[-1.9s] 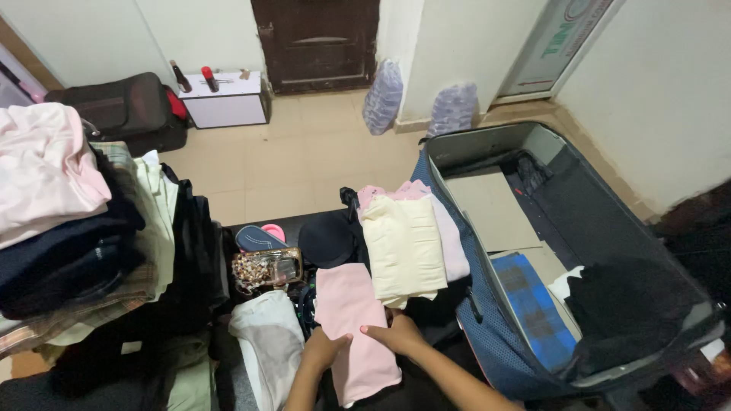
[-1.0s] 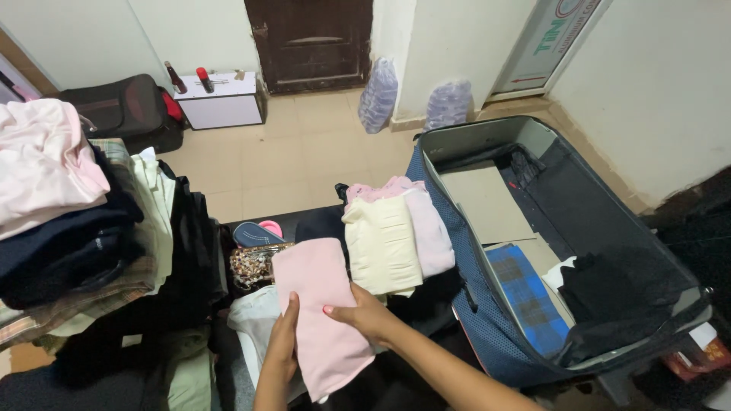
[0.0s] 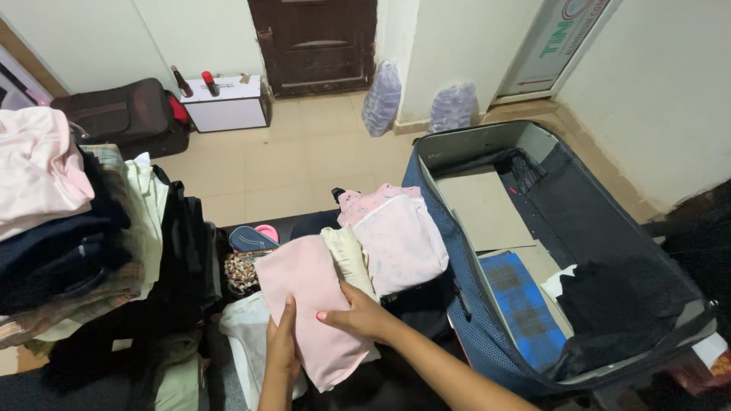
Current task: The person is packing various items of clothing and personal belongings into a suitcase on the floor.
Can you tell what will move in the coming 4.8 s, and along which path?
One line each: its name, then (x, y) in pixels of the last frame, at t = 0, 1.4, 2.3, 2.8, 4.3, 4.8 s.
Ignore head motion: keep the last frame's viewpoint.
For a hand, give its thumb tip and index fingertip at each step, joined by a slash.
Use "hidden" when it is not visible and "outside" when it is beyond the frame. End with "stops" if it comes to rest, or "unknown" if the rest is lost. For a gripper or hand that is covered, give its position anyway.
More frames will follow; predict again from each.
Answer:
plain pink folded garment: (313, 308) (539, 293) (523, 292) (514, 284) (507, 278) (521, 300)
left hand: (287, 299)/(294, 290) (513, 284)/(476, 246) (498, 307)/(481, 267) (513, 316)/(498, 292) (508, 319)/(499, 319) (508, 289)/(506, 287)
right hand: (319, 316)/(316, 290) (532, 283)/(511, 264) (550, 338)/(540, 278) (552, 359)/(528, 284) (535, 342)/(535, 332) (526, 296)/(521, 292)

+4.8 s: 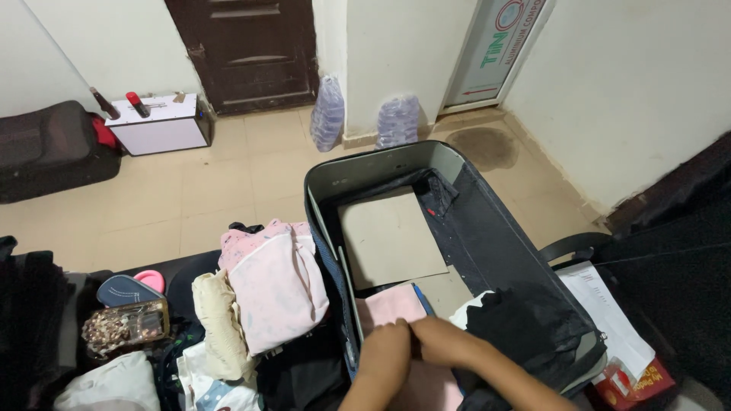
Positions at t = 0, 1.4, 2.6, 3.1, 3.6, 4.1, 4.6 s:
cream folded garment: (220, 324) (212, 329) (293, 290) (421, 303) (423, 337) (425, 324) (428, 362)
left hand: (399, 341)/(399, 337) (196, 332)/(200, 329) (268, 285)/(278, 270) (408, 288)/(399, 278) (408, 298)/(362, 273) (403, 286)/(365, 279) (409, 316)/(399, 281)
right hand: (415, 350)/(414, 343) (192, 332)/(226, 294) (314, 253)/(303, 255) (445, 267)/(426, 270) (430, 292)/(412, 300) (443, 283)/(423, 291) (424, 319)/(408, 327)

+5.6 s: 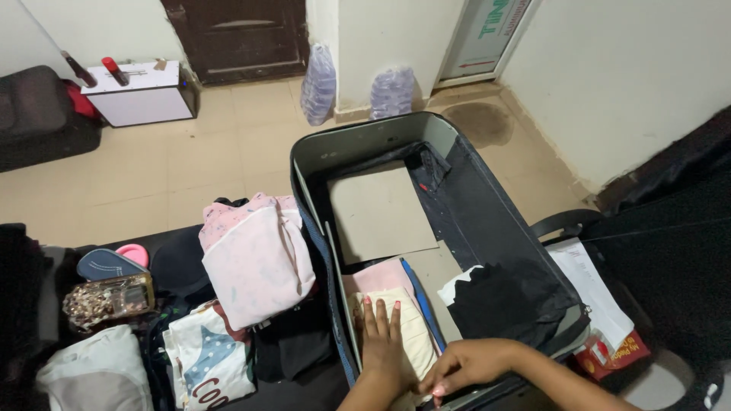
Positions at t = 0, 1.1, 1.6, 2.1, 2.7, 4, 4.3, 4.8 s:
white printed T-shirt: (210, 357) (210, 357) (210, 357) (221, 352) (205, 367) (415, 325) stops
left hand: (417, 388)/(395, 312) (402, 331)/(389, 301) (238, 284)/(258, 284) (205, 349)/(179, 356) (200, 343)/(211, 367) (409, 342)/(379, 285) (410, 350)/(402, 301) (411, 339)/(390, 301)
right hand: (439, 394)/(437, 400) (416, 340)/(409, 339) (305, 301)/(299, 306) (244, 342)/(266, 330) (186, 367)/(197, 349) (422, 307)/(413, 295) (421, 326)/(411, 317) (416, 340)/(415, 333)

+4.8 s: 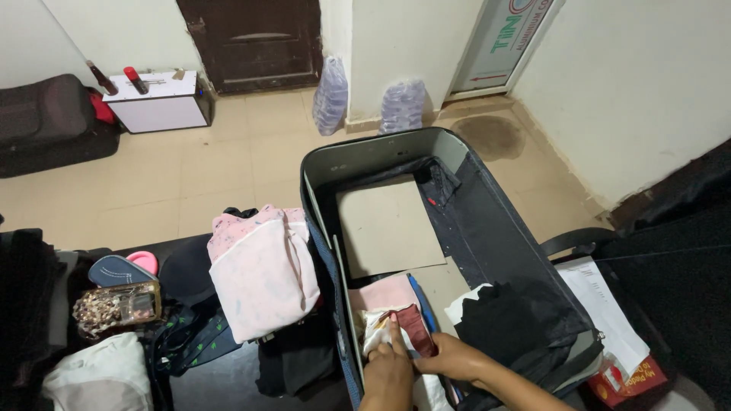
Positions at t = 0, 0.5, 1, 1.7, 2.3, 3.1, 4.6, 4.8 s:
white printed T-shirt: (409, 348) (428, 354) (508, 302) (501, 334) (494, 334) (486, 337) stops
left hand: (408, 360)/(389, 319) (410, 357)/(380, 296) (480, 288)/(472, 277) (475, 353)/(476, 361) (478, 358)/(471, 378) (474, 371)/(465, 372) (477, 368)/(462, 358) (476, 371)/(454, 361)
right hand: (413, 363)/(412, 355) (425, 350)/(411, 325) (511, 292)/(491, 267) (501, 326)/(481, 322) (514, 338)/(484, 304) (518, 341)/(512, 318) (524, 329)/(504, 299) (524, 332)/(505, 301)

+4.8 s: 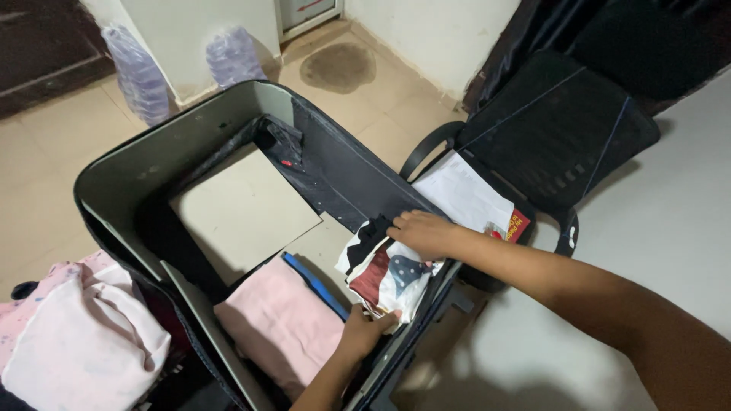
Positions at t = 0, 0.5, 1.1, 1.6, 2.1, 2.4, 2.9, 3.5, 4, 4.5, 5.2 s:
white printed T-shirt: (391, 280) (394, 282) (391, 285) (424, 285) stops
white and pale grey folded garment: hidden hidden hidden hidden outside outside outside outside outside outside (399, 267)
left hand: (398, 315)/(379, 313) (386, 296)/(340, 285) (366, 297)/(347, 284) (273, 294)/(269, 280) outside outside outside outside outside outside (378, 242)/(378, 231)
right hand: (425, 258)/(398, 238) (407, 274)/(362, 234) (396, 304)/(361, 255) (285, 300)/(279, 269) outside outside outside outside outside outside/(59, 375) (419, 224)/(423, 206)

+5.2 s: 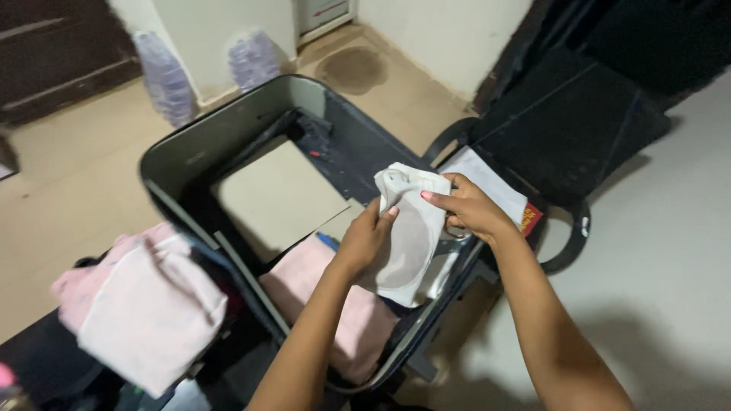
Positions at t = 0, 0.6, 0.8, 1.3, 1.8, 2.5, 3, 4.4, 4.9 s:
white and pale grey folded garment: (409, 234) (424, 241) (426, 242) (420, 249) (443, 242) stops
grey knit folded garment: outside outside outside outside outside outside outside outside (102, 393)
left hand: (391, 209)/(390, 202) (424, 214)/(408, 217) (422, 214)/(408, 206) (412, 232)/(388, 224) (326, 244)/(323, 243) (100, 377)/(115, 361) outside outside outside/(56, 402)
right hand: (427, 195)/(430, 182) (452, 217)/(454, 198) (432, 208)/(440, 193) (430, 247)/(432, 204) (314, 233)/(320, 236) (112, 363)/(129, 360) outside outside (28, 384)/(40, 370)

